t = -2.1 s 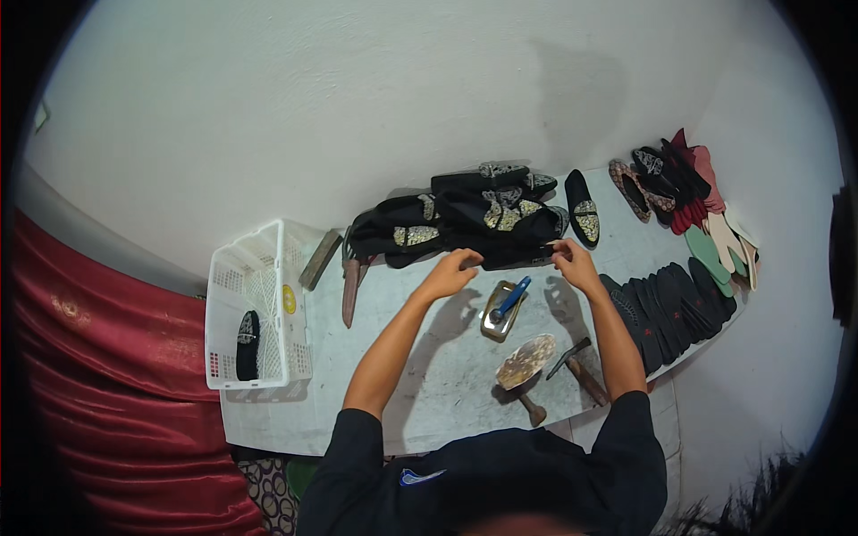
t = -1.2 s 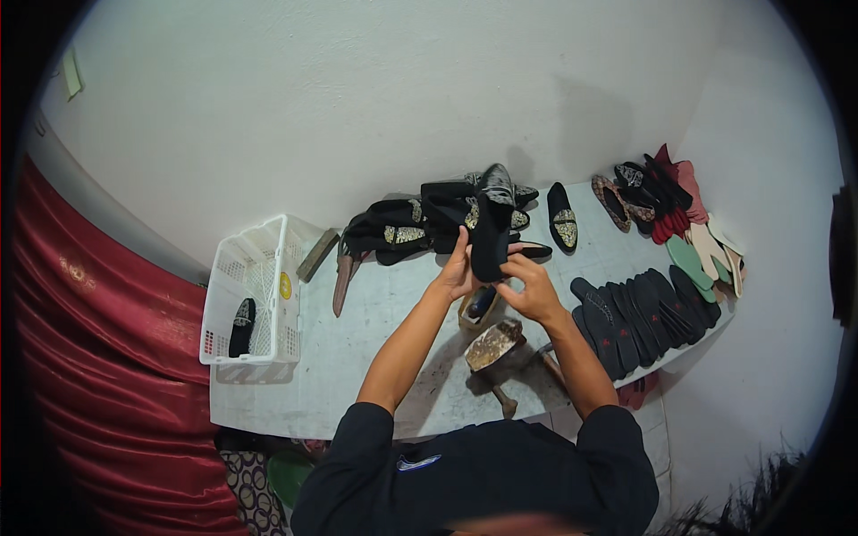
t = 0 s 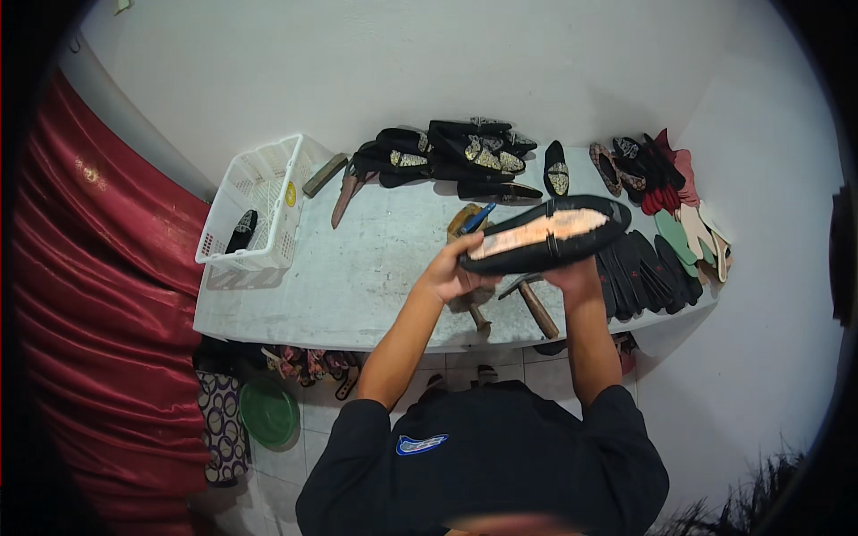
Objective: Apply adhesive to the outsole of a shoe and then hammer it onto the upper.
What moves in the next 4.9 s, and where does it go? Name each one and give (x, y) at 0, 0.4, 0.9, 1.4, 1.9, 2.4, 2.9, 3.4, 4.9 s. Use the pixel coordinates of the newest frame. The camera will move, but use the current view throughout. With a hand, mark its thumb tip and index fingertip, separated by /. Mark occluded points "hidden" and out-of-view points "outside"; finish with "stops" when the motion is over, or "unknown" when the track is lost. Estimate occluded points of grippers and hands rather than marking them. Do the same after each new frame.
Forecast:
black loafer upper with tan underside: (543, 233) (524, 205) (477, 233) (448, 266) (450, 265) (458, 261) (454, 267) (461, 256) (459, 256)
left hand: (475, 235)/(501, 238) (460, 203)/(481, 206) (424, 241)/(435, 239) (401, 292)/(409, 283) (414, 254)/(402, 255) (458, 288)/(437, 256) (438, 310)/(421, 275) (463, 276)/(455, 236) (436, 289)/(425, 261)
right hand: (559, 230)/(545, 216) (552, 197)/(538, 193) (500, 221)/(484, 221) (467, 241)/(454, 248) (488, 229)/(484, 229) (478, 237)/(480, 232) (487, 236)/(489, 233) (488, 233)/(492, 231) (493, 238)/(494, 242)

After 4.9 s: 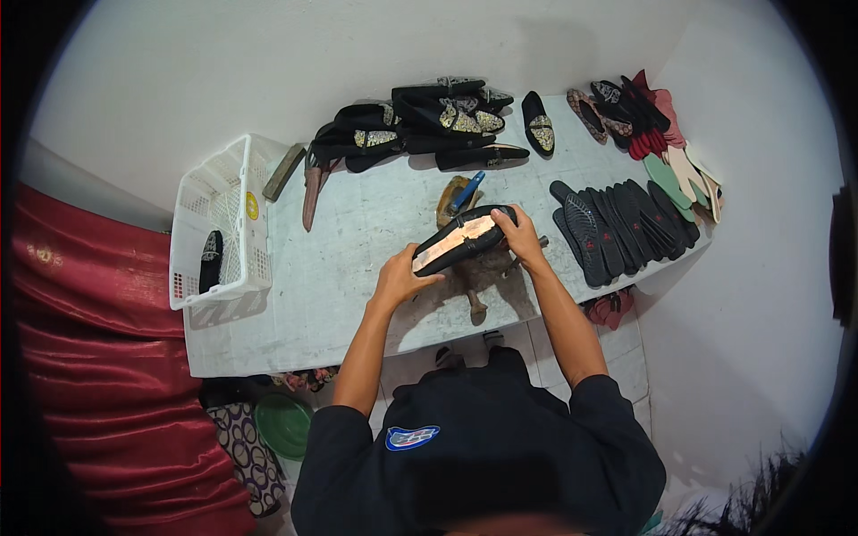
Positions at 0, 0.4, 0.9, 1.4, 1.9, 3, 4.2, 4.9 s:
black loafer upper with tan underside: (461, 240) (460, 241) (459, 240) (428, 252) (423, 251) (429, 260) stops
black rubber outsole: hidden hidden hidden hidden (625, 216) (545, 219) (454, 234) (455, 236)
left hand: (441, 279)/(421, 249) (434, 278)/(419, 250) (476, 270)/(449, 209) (495, 217)/(481, 201) (485, 217)/(474, 205) (524, 196)/(537, 185) (429, 212)/(454, 200) (437, 213)/(460, 202)
right hand: (494, 213)/(494, 215) (496, 212)/(494, 220) (496, 214)/(506, 210) (578, 231)/(574, 231) (623, 233)/(634, 225) (568, 246)/(572, 219) (513, 185)/(513, 191) (465, 182)/(466, 182)

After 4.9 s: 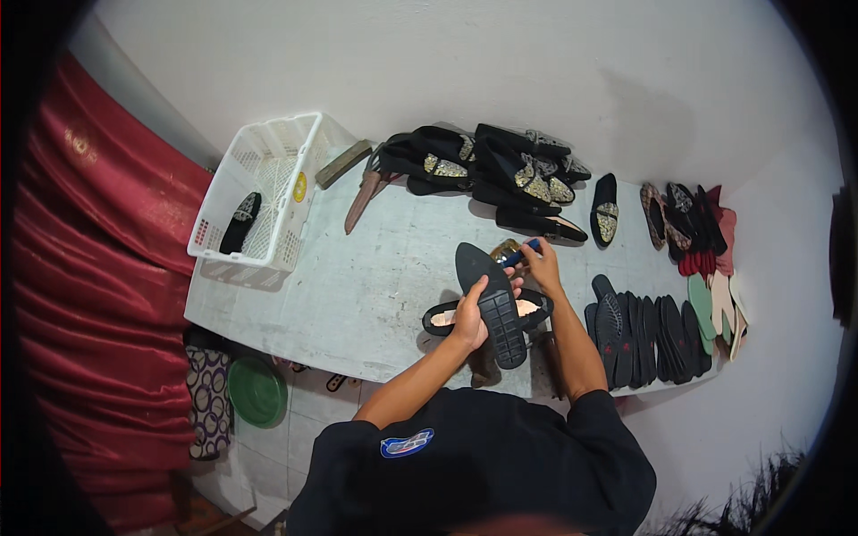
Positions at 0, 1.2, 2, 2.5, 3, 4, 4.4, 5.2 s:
black rubber outsole: (493, 304) (496, 303) (495, 303) (496, 303) (498, 302) (537, 299) stops
blue-handled glue brush: (520, 253) (547, 261) (563, 250) (561, 249) (551, 257) (621, 269) (621, 278) (579, 313)
left hand: (486, 277)/(511, 273) (489, 279)/(512, 271) (489, 280)/(513, 272) (491, 280)/(516, 273) (492, 278)/(518, 271) (519, 261)/(563, 273) (514, 256)/(561, 272) (523, 265)/(558, 255)
right hand: (522, 248)/(523, 247) (556, 255)/(555, 255) (576, 249)/(572, 251) (575, 249)/(569, 251) (564, 249)/(561, 251) (644, 268)/(636, 266) (623, 275)/(627, 267) (572, 303)/(575, 297)

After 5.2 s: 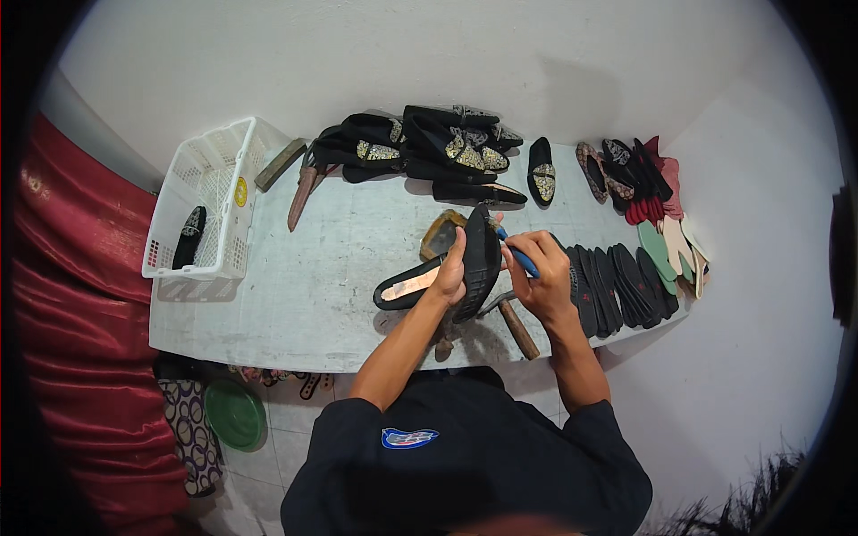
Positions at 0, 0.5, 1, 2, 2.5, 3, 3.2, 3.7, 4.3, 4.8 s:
blue-handled glue brush: (516, 252) (519, 229) (522, 219) (534, 208) (534, 223) (539, 238) (531, 237) (534, 228) (535, 274) (534, 282)
left hand: (456, 225)/(491, 212) (466, 228)/(494, 227) (471, 227)/(495, 226) (473, 228)/(498, 225) (474, 230)/(493, 233) (468, 229)/(490, 233) (471, 230)/(495, 234) (476, 230)/(499, 235) (475, 229)/(500, 235) (471, 228)/(493, 232)
right hand: (510, 250)/(512, 243) (516, 231)/(517, 222) (520, 221)/(522, 215) (533, 205)/(535, 202) (535, 221)/(539, 218) (539, 236)/(542, 235) (530, 236)/(534, 233) (531, 227)/(535, 224) (536, 271)/(537, 269) (537, 281)/(539, 278)

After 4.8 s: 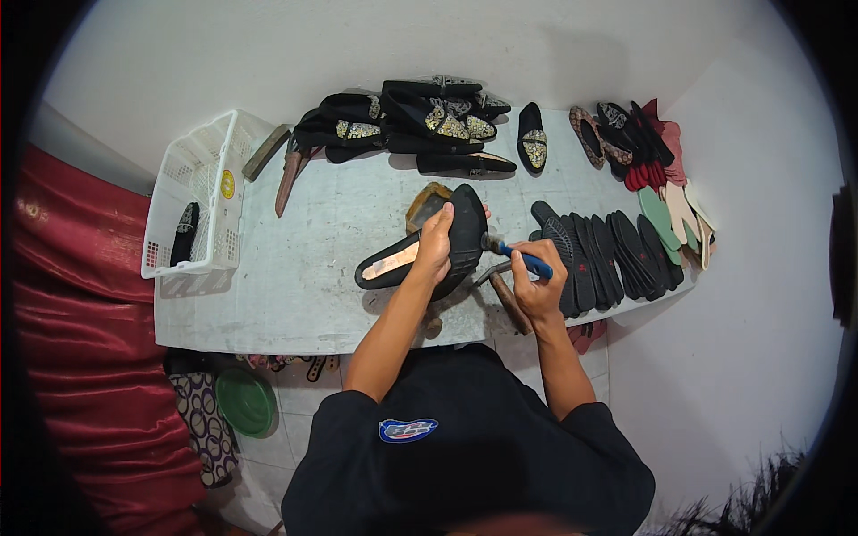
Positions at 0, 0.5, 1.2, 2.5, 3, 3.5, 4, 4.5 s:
black rubber outsole: (465, 241) (458, 240) (453, 235) (439, 229) stops
blue-handled glue brush: (516, 255) (513, 250) (515, 254) (503, 245) (488, 201) (502, 231) (498, 244) (482, 214)
left hand: (449, 201)/(475, 202) (442, 200)/(467, 199) (429, 199)/(457, 194) (397, 192)/(435, 176) (386, 197)/(439, 185) stops
right hand: (519, 253)/(520, 250) (513, 246)/(516, 244) (518, 254)/(522, 250) (503, 241)/(503, 241) (486, 193)/(489, 195) (495, 228)/(498, 233) (494, 235)/(499, 240) (477, 206)/(481, 211)

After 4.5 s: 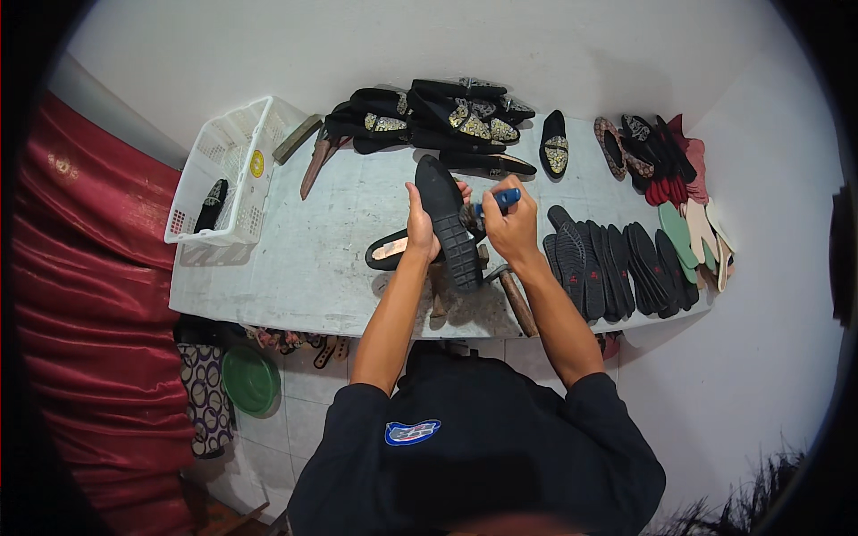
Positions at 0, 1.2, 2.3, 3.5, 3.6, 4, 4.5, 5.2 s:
blue-handled glue brush: (492, 204) (503, 233) (518, 255) (514, 286) (524, 274) (498, 281) (535, 261) (470, 183)
left hand: (404, 184)/(456, 181) (404, 182)/(459, 181) (402, 183)/(455, 182) (401, 181)/(456, 183) (399, 183)/(452, 183) (402, 181)/(455, 184) (398, 183)/(456, 184) (426, 192)/(459, 179)
right hand: (488, 195)/(491, 201) (501, 228)/(505, 231) (516, 250)/(518, 252) (505, 282)/(508, 286) (524, 271)/(524, 276) (494, 281)/(498, 279) (538, 258)/(539, 264) (472, 170)/(474, 177)

